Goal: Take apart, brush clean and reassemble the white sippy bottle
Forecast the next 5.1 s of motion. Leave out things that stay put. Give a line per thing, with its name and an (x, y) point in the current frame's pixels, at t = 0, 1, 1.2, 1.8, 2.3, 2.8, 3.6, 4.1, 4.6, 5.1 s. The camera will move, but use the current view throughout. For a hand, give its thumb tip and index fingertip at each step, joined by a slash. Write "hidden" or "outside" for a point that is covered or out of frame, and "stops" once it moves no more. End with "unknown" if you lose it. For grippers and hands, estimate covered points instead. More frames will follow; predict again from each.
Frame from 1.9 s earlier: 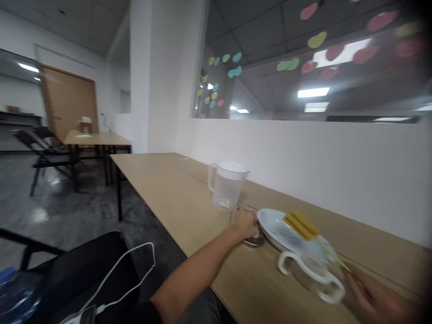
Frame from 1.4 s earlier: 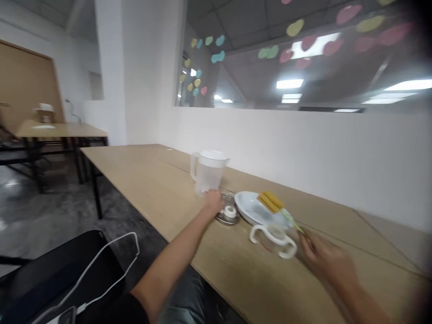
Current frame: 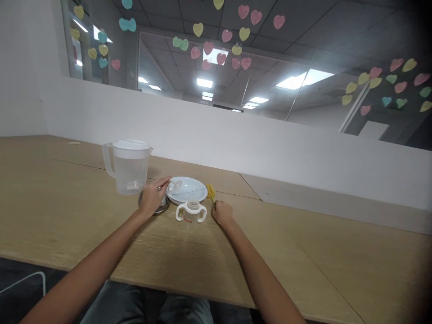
yellow sponge brush with green handle: (213, 198) (208, 207) (208, 207) (208, 207) (208, 207) (208, 207) (208, 207) (208, 207) (209, 198) (226, 165)
clear silicone spout: (175, 185) (172, 193) (175, 192) (175, 191) (175, 190) (164, 180) hidden hidden (145, 198) (145, 198)
thin wire straw brush: (190, 191) (191, 191) (193, 191) (190, 173) (180, 176) (187, 166) (190, 190) stops
left hand: (168, 182)/(171, 178) (172, 195)/(178, 192) (175, 194)/(178, 195) (176, 193)/(177, 197) (175, 193)/(176, 197) (167, 183)/(171, 184) (151, 189)/(148, 192) (152, 189)/(147, 193) (189, 204)/(189, 189) (195, 213)/(189, 187)
right hand: (217, 207)/(216, 207) (204, 188)/(203, 188) (208, 186)/(207, 187) (205, 152)/(202, 146) (189, 165)/(182, 166) (202, 160)/(197, 160) (212, 192)/(208, 190) (212, 191)/(210, 189) (217, 210)/(216, 211) (233, 185)/(231, 182)

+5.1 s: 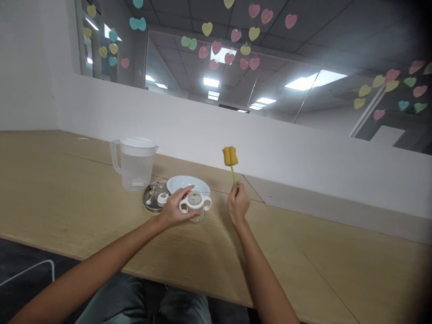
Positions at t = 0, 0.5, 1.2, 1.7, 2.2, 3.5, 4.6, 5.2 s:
yellow sponge brush with green handle: (232, 167) (186, 186) (189, 190) (189, 191) (184, 189) (222, 183) (208, 203) (208, 202)
clear sippy bottle with white handles: (194, 204) (164, 178) (167, 179) (170, 179) (178, 183) (162, 177) (196, 212) (193, 215)
left hand: (198, 211)/(193, 186) (173, 182)/(169, 168) (171, 185)/(176, 173) (173, 187)/(181, 178) (180, 191)/(189, 183) (167, 182)/(176, 174) (200, 218)/(200, 194) (170, 183)/(170, 182)
right hand: (236, 186)/(234, 183) (207, 200)/(202, 193) (208, 200)/(203, 197) (205, 199)/(203, 200) (199, 201)/(196, 198) (239, 189)/(241, 196) (210, 206)/(212, 211) (208, 196)/(207, 190)

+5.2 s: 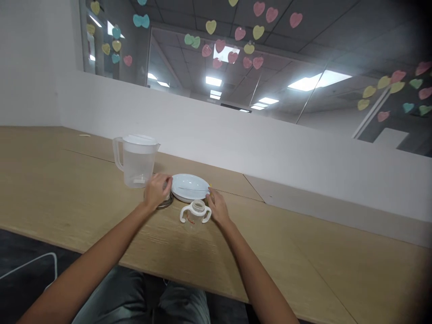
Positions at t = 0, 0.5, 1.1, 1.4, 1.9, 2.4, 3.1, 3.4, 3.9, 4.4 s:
clear silicone spout: hidden hidden (169, 176) (179, 183) (182, 189) stops
thin wire straw brush: (194, 189) (196, 191) (199, 193) (203, 189) (190, 186) (180, 205) (182, 204) stops
left hand: (171, 181)/(171, 180) (155, 187)/(155, 186) (166, 178)/(172, 173) (180, 186)/(183, 184) (181, 191)/(184, 192) stops
right hand: (208, 194)/(208, 189) (213, 194)/(211, 192) (214, 190)/(212, 191) (217, 187)/(216, 185) (196, 212)/(191, 210) (184, 228)/(180, 229) (186, 219)/(180, 220) (186, 221)/(179, 222) (187, 219)/(181, 221) (189, 221)/(182, 220)

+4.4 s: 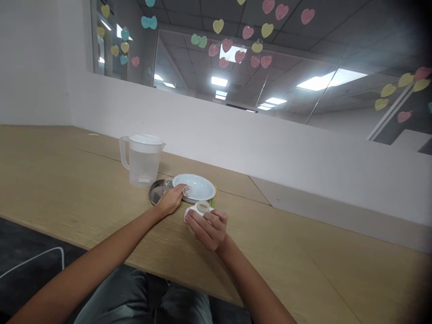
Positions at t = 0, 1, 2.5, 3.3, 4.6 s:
thin wire straw brush: (188, 204) (198, 194) (191, 202) (192, 201) (193, 199)
right hand: (193, 222)/(186, 221) (211, 205)/(205, 199) (193, 214)/(188, 210) (193, 207)/(182, 206) (195, 205)/(181, 198)

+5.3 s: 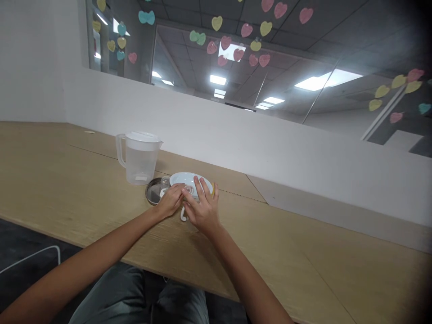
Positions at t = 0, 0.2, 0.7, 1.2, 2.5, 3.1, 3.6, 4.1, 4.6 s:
thin wire straw brush: (192, 194) (192, 194) hidden hidden (193, 198) (193, 202) (195, 203) (197, 204) (199, 197)
right hand: (185, 201)/(181, 189) (184, 202)/(180, 188) (185, 201)/(185, 187) (191, 197)/(190, 193) (199, 205)/(195, 205) (200, 214)/(195, 215) (205, 214)/(198, 218) (208, 221)/(204, 230) (205, 203)/(197, 198)

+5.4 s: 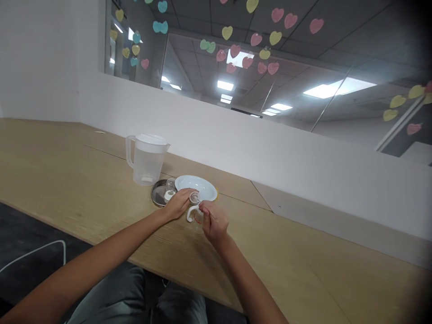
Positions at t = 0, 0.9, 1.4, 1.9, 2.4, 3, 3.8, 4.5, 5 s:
right hand: (206, 210)/(198, 208) (207, 210)/(199, 207) (208, 207)/(201, 208) (210, 206)/(202, 208) (210, 207)/(202, 206) (211, 207)/(203, 207) (205, 214)/(203, 205) (209, 224)/(202, 219) (203, 218)/(194, 214)

